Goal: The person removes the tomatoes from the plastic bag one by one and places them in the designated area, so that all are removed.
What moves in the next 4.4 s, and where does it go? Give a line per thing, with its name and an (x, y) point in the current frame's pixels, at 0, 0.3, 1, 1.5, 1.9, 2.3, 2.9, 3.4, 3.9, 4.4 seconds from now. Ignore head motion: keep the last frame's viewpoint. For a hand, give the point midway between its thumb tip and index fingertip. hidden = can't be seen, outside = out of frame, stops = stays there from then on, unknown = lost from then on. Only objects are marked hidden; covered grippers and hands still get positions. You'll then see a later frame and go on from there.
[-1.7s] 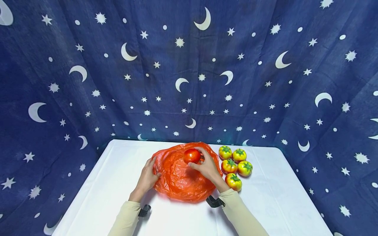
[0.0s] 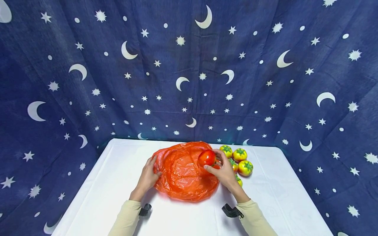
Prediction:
red and yellow tomato: (207, 158) (213, 159) (224, 160) (231, 162) (237, 163) (240, 165) (248, 171) (251, 176) (252, 181) (251, 182)
right hand: (210, 159) (215, 159) (226, 159) (233, 160) (238, 161) (242, 162) (248, 168) (251, 173) (253, 179) (251, 181)

